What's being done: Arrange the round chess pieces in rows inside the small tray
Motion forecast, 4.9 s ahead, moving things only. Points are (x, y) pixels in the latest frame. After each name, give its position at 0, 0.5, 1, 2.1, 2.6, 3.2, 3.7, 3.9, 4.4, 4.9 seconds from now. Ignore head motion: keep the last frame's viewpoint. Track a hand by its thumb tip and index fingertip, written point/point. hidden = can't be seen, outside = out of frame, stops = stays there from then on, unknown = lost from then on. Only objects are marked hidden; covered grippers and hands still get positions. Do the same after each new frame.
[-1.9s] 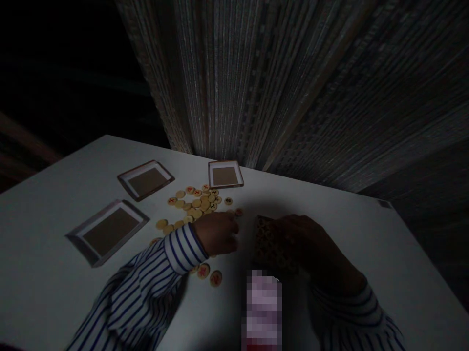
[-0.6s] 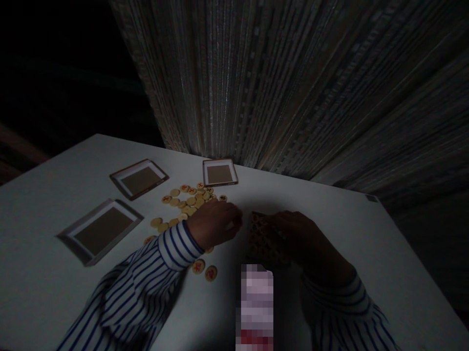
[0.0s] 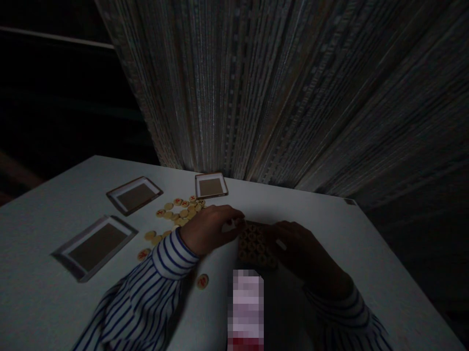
round wooden chess piece: (241, 221) (247, 223) (255, 224) (256, 221) (255, 222) hidden hidden hidden hidden hidden
left hand: (238, 228)/(243, 224) (244, 232)/(252, 227) (249, 235)/(257, 223) (253, 229)/(255, 222) (256, 226)/(258, 223) (255, 228)/(254, 220) (249, 223)/(251, 218) (242, 220)/(246, 216) (239, 227)/(243, 221) (237, 232)/(242, 227)
right hand: (267, 238)/(263, 239) (268, 233)/(262, 231) (260, 231)/(256, 229) (261, 235)/(257, 222) (261, 231)/(258, 225) (258, 235)/(254, 225) (261, 235)/(257, 227) (264, 234)/(261, 226) (270, 237)/(264, 228) (275, 239)/(268, 231)

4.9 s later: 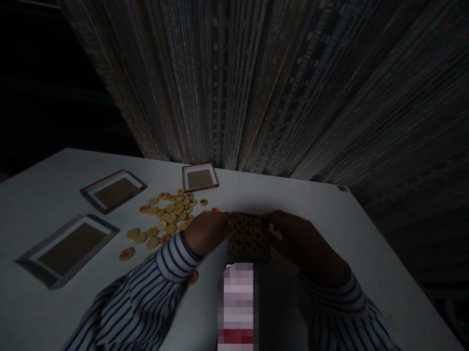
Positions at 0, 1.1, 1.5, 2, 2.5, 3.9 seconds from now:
left hand: (227, 225)/(233, 220) (230, 233)/(235, 230) (233, 234)/(236, 230) (231, 235)/(234, 232) stops
right hand: (266, 231)/(260, 223) (266, 236)/(264, 235) (266, 239)/(265, 239) (266, 246)/(266, 246) (264, 249)/(265, 247) (262, 250)/(262, 246)

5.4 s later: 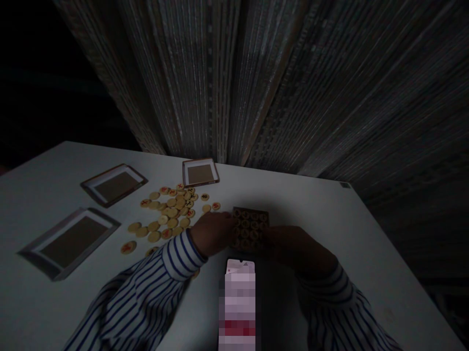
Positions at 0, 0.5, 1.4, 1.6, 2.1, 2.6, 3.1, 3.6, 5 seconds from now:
left hand: (236, 233)/(234, 229) (234, 232)/(234, 228) (235, 232)/(234, 229) (234, 232)/(233, 228) (225, 213)/(226, 217) (212, 202)/(213, 208) (196, 197)/(199, 200) (187, 193)/(191, 198) (177, 237)/(177, 239)
right hand: (263, 245)/(262, 241) (263, 245)/(264, 244) (263, 245)/(262, 242) (268, 242)/(265, 238) (272, 224)/(270, 226) (271, 219)/(263, 213) (262, 215)/(256, 208) (241, 210)/(236, 208) (216, 227)/(219, 232)

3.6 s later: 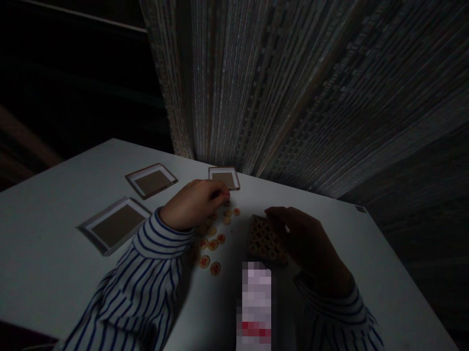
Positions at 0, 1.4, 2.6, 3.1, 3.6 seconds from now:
left hand: (227, 196)/(227, 200) (210, 233)/(208, 235) (214, 249)/(212, 240) (213, 249)/(211, 242) (215, 239)/(216, 231)
right hand: (271, 217)/(264, 214) (245, 229)/(245, 234) (239, 239)/(238, 239) (238, 242)/(235, 241) (237, 244)/(236, 243)

